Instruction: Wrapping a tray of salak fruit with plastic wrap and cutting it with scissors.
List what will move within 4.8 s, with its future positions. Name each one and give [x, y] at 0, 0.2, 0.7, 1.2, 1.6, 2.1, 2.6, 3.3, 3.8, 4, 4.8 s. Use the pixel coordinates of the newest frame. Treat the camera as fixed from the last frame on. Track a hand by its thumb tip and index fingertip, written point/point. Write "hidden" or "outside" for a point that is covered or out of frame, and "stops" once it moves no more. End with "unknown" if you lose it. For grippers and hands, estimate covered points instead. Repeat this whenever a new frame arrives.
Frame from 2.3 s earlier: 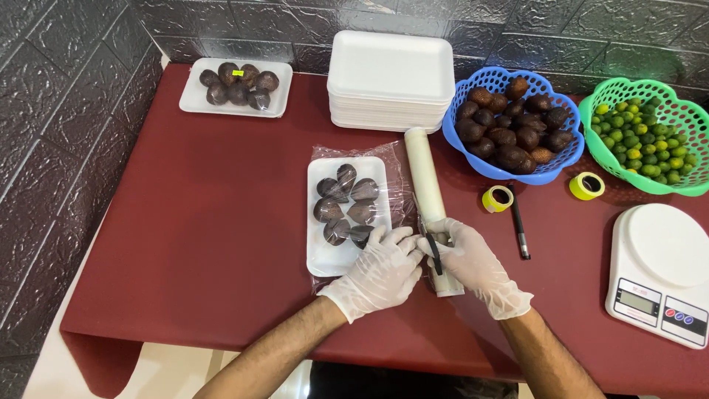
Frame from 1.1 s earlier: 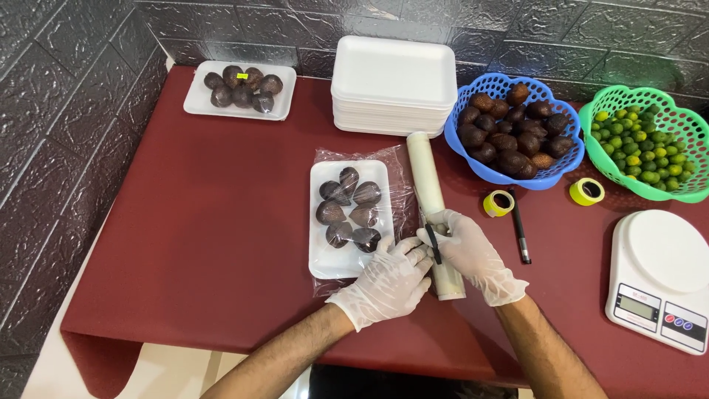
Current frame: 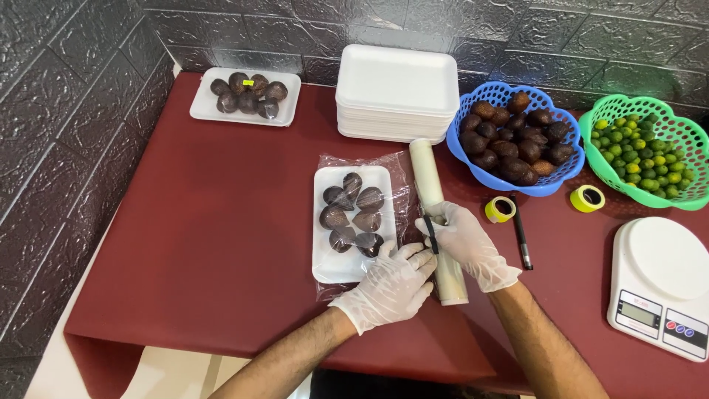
black-handled scissors: [427, 222] [426, 220] [425, 215] [424, 209] [423, 203] [421, 197] [421, 192] [419, 183] [418, 179] [417, 178] [482, 242]
right hand: [419, 221]/[425, 214] [419, 217]/[425, 211] [416, 215]/[422, 209] [412, 208]/[418, 205] [411, 201]/[416, 202] [409, 196]/[418, 195] [408, 190]/[416, 189] [406, 183]/[413, 182] [405, 179]/[411, 180] [404, 177]/[411, 179] [479, 261]/[483, 241]

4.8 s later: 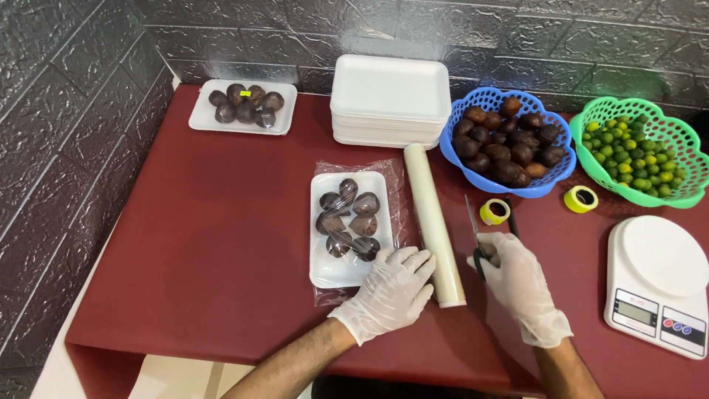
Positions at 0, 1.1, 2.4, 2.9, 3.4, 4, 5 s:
roll of plastic wrap: [433, 222] [436, 223] [554, 247] [576, 256] [573, 261] [569, 262] [563, 262]
black-handled scissors: [477, 243] [479, 265] stops
left hand: [429, 286]/[434, 259] [455, 303]/[445, 261] [548, 351]/[558, 304] [561, 356]/[574, 303] [570, 355]/[574, 303] [569, 353]/[566, 306] [563, 350]/[561, 301]
right hand: [474, 261]/[477, 241] [445, 244]/[458, 222] [549, 277]/[550, 259] [569, 280]/[571, 269] [567, 283]/[569, 275] [562, 282]/[568, 274] [556, 277]/[565, 273]

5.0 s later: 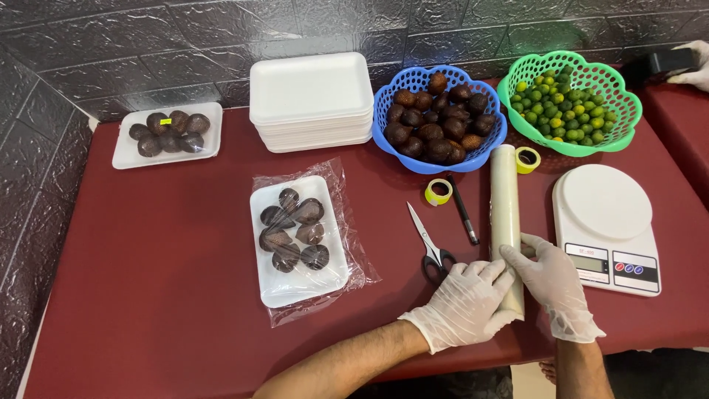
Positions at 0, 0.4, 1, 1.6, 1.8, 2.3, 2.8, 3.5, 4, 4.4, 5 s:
white foam tray of salak with plastic wrap: [298, 239] [298, 239] [298, 239] [299, 239] [298, 240] [298, 238] [300, 237] [302, 237] [316, 242] [334, 246] [340, 256]
left hand: [517, 317]/[510, 269] [517, 316]/[510, 268] [494, 303]/[488, 267] [280, 193]/[288, 190] [254, 192]/[250, 209] [240, 198]/[250, 200] [248, 197]/[255, 209] [250, 198]/[261, 201] [256, 205]/[257, 218] [263, 232]/[262, 248] [264, 278]/[270, 287]
right hand: [503, 246]/[515, 238] [503, 246]/[518, 237] [495, 241]/[517, 220] [382, 296]/[380, 278] [340, 319]/[339, 301] [272, 339]/[266, 306] [275, 332]/[271, 303] [265, 306]/[275, 305] [297, 312]/[306, 310] [345, 317]/[356, 317] [387, 313]/[391, 304]

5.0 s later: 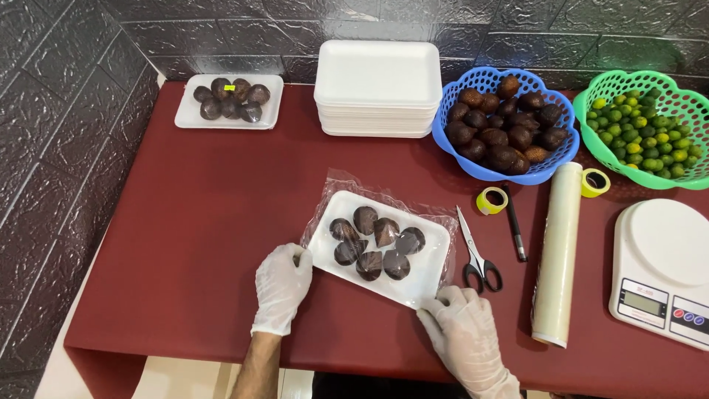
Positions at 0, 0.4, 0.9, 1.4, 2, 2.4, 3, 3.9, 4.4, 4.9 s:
left hand: [302, 255]/[305, 265] [316, 280]/[316, 286] [292, 249]/[293, 259] [312, 202]/[304, 212] [319, 206]/[308, 209] [316, 198]/[313, 203] [312, 195]/[311, 187] [309, 198]/[309, 173] [320, 215]/[329, 207] [322, 209]/[325, 196]
right hand: [419, 313]/[424, 305] [444, 297]/[448, 290] [466, 265]/[465, 258] [437, 201]/[445, 200] [444, 201]/[446, 202] [449, 196]/[451, 199] [447, 195]/[452, 187] [440, 201]/[435, 191] [443, 206]/[432, 199] [442, 206]/[433, 190]

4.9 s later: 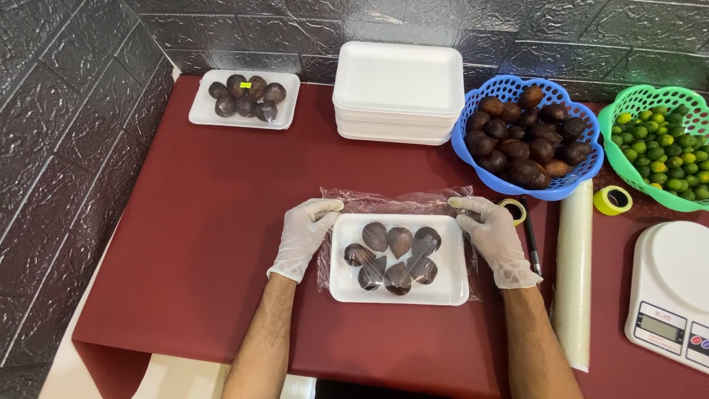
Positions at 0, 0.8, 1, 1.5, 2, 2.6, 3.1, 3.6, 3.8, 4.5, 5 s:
white foam tray of salak with plastic wrap: [398, 258] [398, 257] [399, 256] [399, 251] [399, 253] [394, 254] [391, 261] [400, 273] stops
left hand: [336, 215]/[340, 202] [333, 216]/[340, 195] [330, 216]/[338, 193] [330, 216]/[333, 190] [334, 209]/[332, 190] [331, 204]/[331, 192] [322, 212]/[324, 201] [332, 245]/[331, 241] [337, 254]/[332, 247] [340, 248]/[328, 262] [342, 244]/[324, 253]
right hand: [459, 218]/[451, 201] [457, 218]/[451, 200] [459, 224]/[452, 203] [454, 215]/[452, 189] [454, 210]/[456, 192] [437, 233]/[442, 212] [450, 231]/[450, 226] [455, 234]/[455, 235] [457, 236]/[456, 239] [454, 239]/[463, 245] [458, 245]/[464, 250]

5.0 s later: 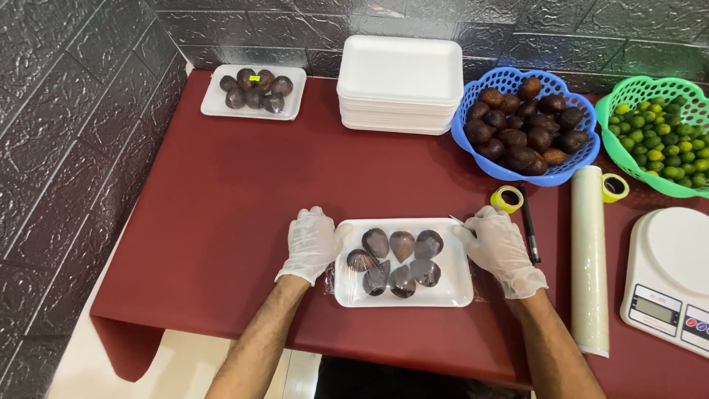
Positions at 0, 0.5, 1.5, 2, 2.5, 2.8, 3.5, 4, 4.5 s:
white foam tray of salak with plastic wrap: [402, 262] [403, 261] [406, 236] [410, 233] stops
left hand: [345, 230]/[328, 239] [340, 234]/[336, 243] [387, 161]/[384, 167] [409, 156]/[409, 159] [427, 165]/[428, 161] [432, 165]/[433, 164] [394, 164]/[397, 165] [391, 156]/[396, 158] [389, 152]/[395, 154]
right hand: [458, 231]/[464, 236] [460, 231]/[465, 235] [463, 273]/[472, 280] [453, 280]/[462, 301] [439, 288]/[450, 304] [435, 290]/[445, 305] [433, 171]/[429, 167] [407, 161]/[405, 159] [395, 154]/[390, 160]

